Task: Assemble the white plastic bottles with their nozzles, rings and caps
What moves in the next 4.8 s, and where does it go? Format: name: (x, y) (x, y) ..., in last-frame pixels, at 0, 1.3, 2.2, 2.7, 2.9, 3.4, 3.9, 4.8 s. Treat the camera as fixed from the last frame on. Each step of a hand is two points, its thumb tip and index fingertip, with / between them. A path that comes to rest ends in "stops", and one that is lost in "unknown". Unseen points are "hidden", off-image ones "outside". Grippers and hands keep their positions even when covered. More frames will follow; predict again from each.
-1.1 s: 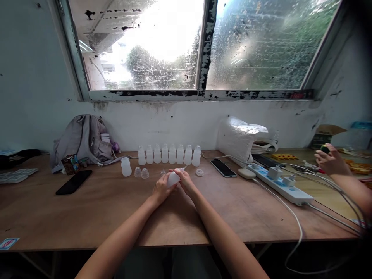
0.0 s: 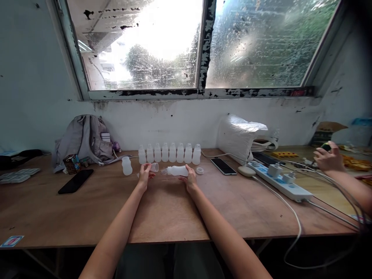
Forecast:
white plastic bottle with nozzle and ring: (180, 171) (172, 179) (176, 180) (175, 177) (166, 169) (138, 155) (137, 159) (136, 158)
clear bottle cap: (154, 167) (158, 179) (163, 177) (162, 175) (157, 158) (137, 146) (136, 149) (135, 149)
left hand: (151, 164)/(151, 164) (159, 171)/(159, 178) (162, 174)/(163, 180) (162, 172)/(163, 177) (163, 160)/(159, 160) (141, 147)/(135, 145) (141, 150)/(134, 149) (168, 173)/(168, 170)
right hand: (186, 165)/(185, 167) (178, 170)/(178, 175) (182, 170)/(179, 176) (181, 169)/(178, 174) (176, 172)/(175, 170) (173, 175)/(173, 174) (173, 175)/(172, 176) (183, 172)/(181, 169)

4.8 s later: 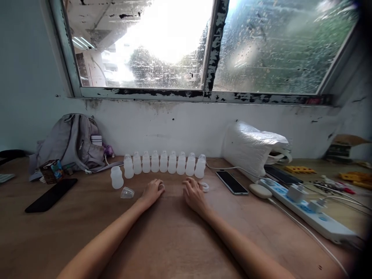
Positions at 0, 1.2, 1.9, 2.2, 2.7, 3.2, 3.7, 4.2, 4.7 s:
clear nozzle: (162, 187) (170, 198) (173, 197) (178, 194) (178, 194) (171, 193) (171, 192) (176, 188) (178, 188)
white screw ring: (205, 187) (173, 200) (173, 198) (179, 194) (178, 196) (171, 193) (167, 193) (171, 188) (174, 188)
left hand: (166, 189)/(165, 185) (171, 199)/(171, 191) (172, 191)/(172, 194) (173, 200)/(180, 192) (173, 205)/(179, 191) (168, 196)/(172, 189) (168, 196)/(171, 191) (156, 183)/(159, 180) (123, 176)/(111, 170)
right hand: (185, 190)/(182, 186) (173, 206)/(170, 193) (177, 199)/(176, 196) (181, 195)/(183, 195) (180, 194)/(180, 191) (174, 198)/(172, 193) (174, 196)/(173, 195) (178, 189)/(179, 190) (181, 187)/(182, 191)

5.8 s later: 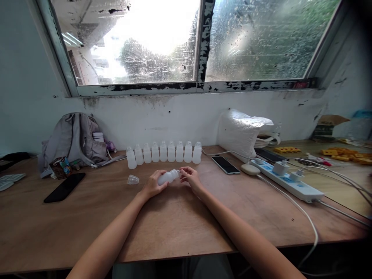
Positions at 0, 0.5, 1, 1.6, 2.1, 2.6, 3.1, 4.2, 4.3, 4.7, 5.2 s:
white plastic bottle body: (166, 178) (167, 180) (168, 180) (170, 180) (179, 180) (166, 184) hidden (168, 177) (167, 177) (167, 180) (166, 186)
clear bottle cap: (133, 180) (133, 180) (133, 180) (133, 180) (133, 180) (133, 180) (143, 165) (181, 171) (180, 171) (181, 176) (185, 184)
clear nozzle: (179, 173) (181, 175) (180, 175) (183, 171) (188, 167) hidden hidden (179, 171) (178, 171) (180, 174) (184, 182)
white screw ring: (175, 174) (177, 176) (176, 177) (177, 175) hidden hidden hidden (175, 173) (174, 173) (177, 176) (178, 183)
left hand: (167, 183)/(167, 173) (169, 185)/(170, 175) (170, 184)/(170, 175) (176, 184)/(173, 174) (182, 186)/(181, 178) (169, 184)/(168, 173) unknown
right hand: (181, 170)/(180, 170) (182, 168)/(186, 176) (180, 170)/(185, 177) (176, 171)/(174, 174) (179, 169)/(179, 171) (151, 169)/(151, 167) (142, 170)/(143, 162) (183, 170)/(180, 169) (184, 170)/(180, 167) (184, 171)/(184, 173) (183, 189)/(179, 179)

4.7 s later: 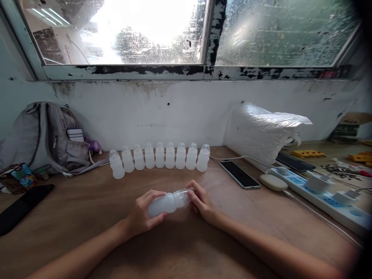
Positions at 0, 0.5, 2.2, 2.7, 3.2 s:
white plastic bottle body: (162, 205) (160, 220) hidden (101, 176) (102, 177)
clear bottle cap: (183, 198) (191, 218) hidden (96, 163) (97, 163)
clear nozzle: (183, 198) (189, 218) hidden (97, 164) (98, 164)
white screw ring: (177, 200) (179, 217) hidden (99, 168) (99, 168)
left hand: (164, 213)/(166, 195) (152, 207)/(159, 213) unknown
right hand: (188, 191)/(186, 193) (186, 226)/(181, 207) (182, 193)/(183, 192) (196, 183)/(194, 185) (231, 176)/(232, 173)

